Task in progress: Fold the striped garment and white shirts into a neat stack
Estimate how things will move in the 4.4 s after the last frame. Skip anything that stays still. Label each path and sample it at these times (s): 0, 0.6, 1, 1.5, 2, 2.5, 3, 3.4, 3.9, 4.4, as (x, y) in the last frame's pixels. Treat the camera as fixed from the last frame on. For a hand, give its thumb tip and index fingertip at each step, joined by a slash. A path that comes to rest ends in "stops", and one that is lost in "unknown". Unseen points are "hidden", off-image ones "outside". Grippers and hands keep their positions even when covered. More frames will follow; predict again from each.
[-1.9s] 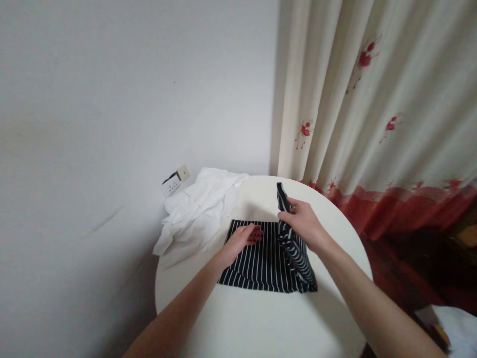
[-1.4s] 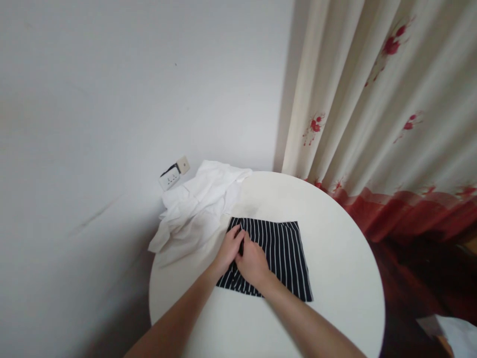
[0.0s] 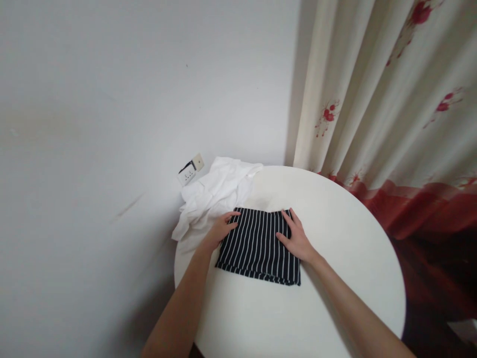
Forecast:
black and white striped garment: (260, 246) (265, 246) (260, 244) (263, 245) (258, 245) (265, 245) (287, 252) (290, 252) (286, 250) (307, 200)
left hand: (237, 225)/(240, 213) (254, 239)/(261, 221) (270, 235)/(271, 221) (260, 233)/(263, 218) (272, 242)/(279, 226) (252, 231)/(251, 219) (267, 241)/(268, 227) (275, 253)/(282, 239) (273, 285)/(285, 261) (306, 221)/(307, 207)
right hand: (279, 232)/(283, 211) (278, 233)/(283, 214) (279, 231)/(283, 214) (276, 231)/(277, 219) (283, 235)/(277, 218) (277, 240)/(277, 226) (287, 273)/(279, 252) (301, 274)/(289, 256) (313, 273)/(309, 250) (327, 216)/(326, 204)

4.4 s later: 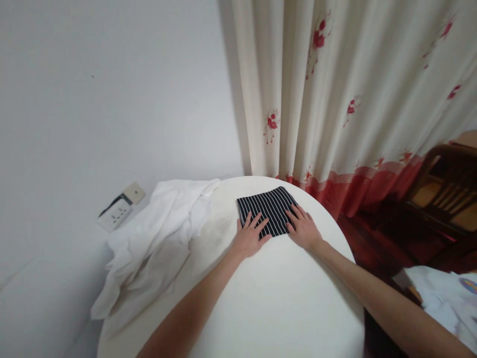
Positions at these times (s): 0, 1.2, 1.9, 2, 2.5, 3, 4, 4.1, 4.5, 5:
black and white striped garment: (268, 212) (269, 196) stops
white long-sleeved shirt: (151, 247) (151, 247) (149, 248) (153, 247) (164, 241) (205, 247) (211, 248) (209, 248) (208, 227) (242, 228)
left hand: (270, 236)/(269, 220) (246, 216)/(248, 206) (162, 234)/(154, 223) (155, 238)/(152, 227) (211, 242)/(213, 233) (221, 255)/(214, 236) (202, 241)/(202, 231) (196, 237)/(199, 229) (167, 204)/(168, 196) (214, 234)/(215, 220)
right hand: (289, 224)/(286, 211) (284, 207)/(285, 196) (264, 228)/(263, 226) (264, 228)/(263, 227) (265, 230)/(264, 228) (259, 229)/(258, 219) (245, 236)/(238, 232) (243, 230)/(237, 225) (273, 171)/(267, 165) (296, 209)/(292, 210)

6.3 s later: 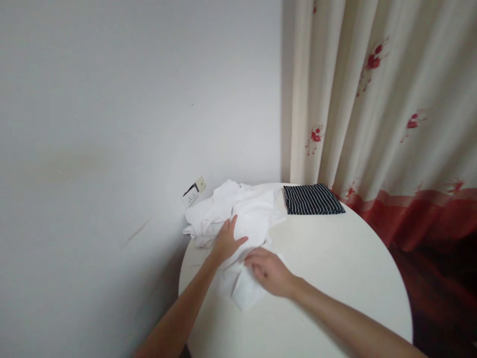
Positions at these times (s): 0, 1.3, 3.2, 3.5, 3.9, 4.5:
white long-sleeved shirt: (248, 237) (241, 277) (249, 272) (247, 274) (247, 280) (272, 274)
left hand: (243, 237)/(236, 217) (219, 247)/(221, 237) (236, 218)/(235, 216) (190, 203)/(190, 203) (191, 222)/(193, 219) (251, 231)/(248, 231)
right hand: (255, 268)/(243, 266) (285, 251)/(280, 252) (330, 199)/(330, 195) (279, 218)/(277, 210) (265, 214)/(266, 218) (333, 194)/(334, 194)

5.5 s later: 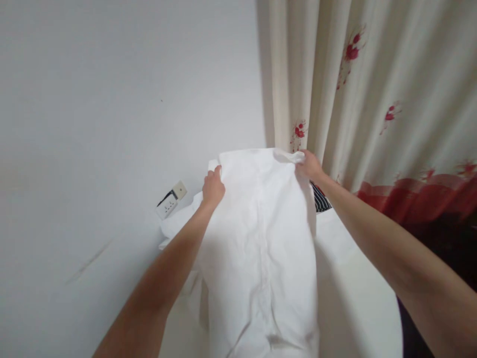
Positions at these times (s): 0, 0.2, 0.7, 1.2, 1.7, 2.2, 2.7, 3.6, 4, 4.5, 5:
white long-sleeved shirt: (262, 257) (263, 266) (261, 270) (260, 276) (265, 274) (264, 272) (266, 273) (270, 275) (265, 279) stops
left hand: (218, 186)/(219, 169) (229, 204)/(231, 189) (276, 247)/(278, 231) (266, 273)/(271, 253) (259, 286)/(267, 269) outside outside (145, 307)/(137, 283) (167, 326)/(173, 293) outside/(202, 334) (163, 348)/(181, 339)
right hand: (296, 167)/(297, 154) (292, 185)/(295, 171) (324, 219)/(324, 210) (352, 233)/(347, 230) (402, 226)/(396, 226) (339, 266)/(339, 270) (386, 292)/(374, 298) (300, 288)/(288, 277) (301, 305)/(290, 297) (302, 320)/(291, 306) (303, 314)/(292, 305)

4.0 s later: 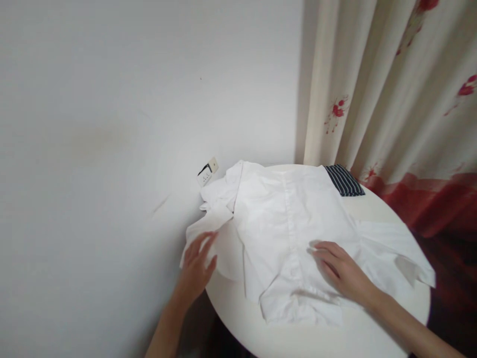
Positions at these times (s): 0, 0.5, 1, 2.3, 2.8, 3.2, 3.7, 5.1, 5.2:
left hand: (213, 255)/(217, 234) (222, 279)/(237, 267) (211, 268)/(223, 266) (273, 243)/(277, 229) (291, 281)/(300, 264) (298, 329)/(308, 285) (325, 307)/(340, 304) (286, 247)/(291, 232) (283, 240)/(287, 225)
right hand: (322, 263)/(312, 256) (323, 275)/(312, 263) (324, 271)/(313, 263) (305, 248)/(305, 230) (317, 278)/(308, 265) (324, 282)/(330, 289) (348, 325)/(330, 293) (304, 259)/(297, 246) (303, 248)/(301, 229)

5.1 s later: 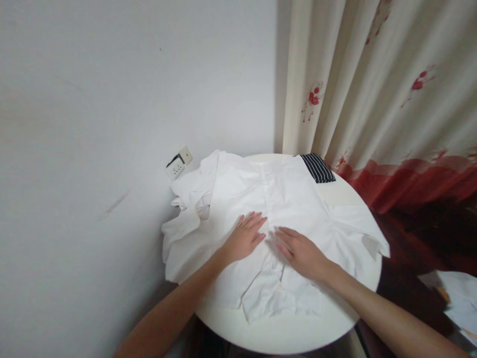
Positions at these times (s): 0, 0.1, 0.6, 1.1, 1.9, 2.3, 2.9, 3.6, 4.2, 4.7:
left hand: (263, 238)/(268, 223) (260, 231)/(263, 216) (258, 232)/(262, 219) (250, 228)/(256, 217) (180, 209)/(182, 199) (264, 227)/(265, 216) (268, 230)/(270, 213) (192, 242)/(198, 232) (221, 248)/(227, 237) (217, 219)/(223, 214)
right hand: (279, 248)/(273, 235) (279, 237)/(277, 219) (266, 219)/(266, 206) (264, 224)/(262, 213) (263, 220)/(259, 214) (267, 215)/(262, 203) (299, 189)/(306, 180) (297, 185)/(299, 182) (301, 171)/(303, 167) (298, 163)/(298, 159)

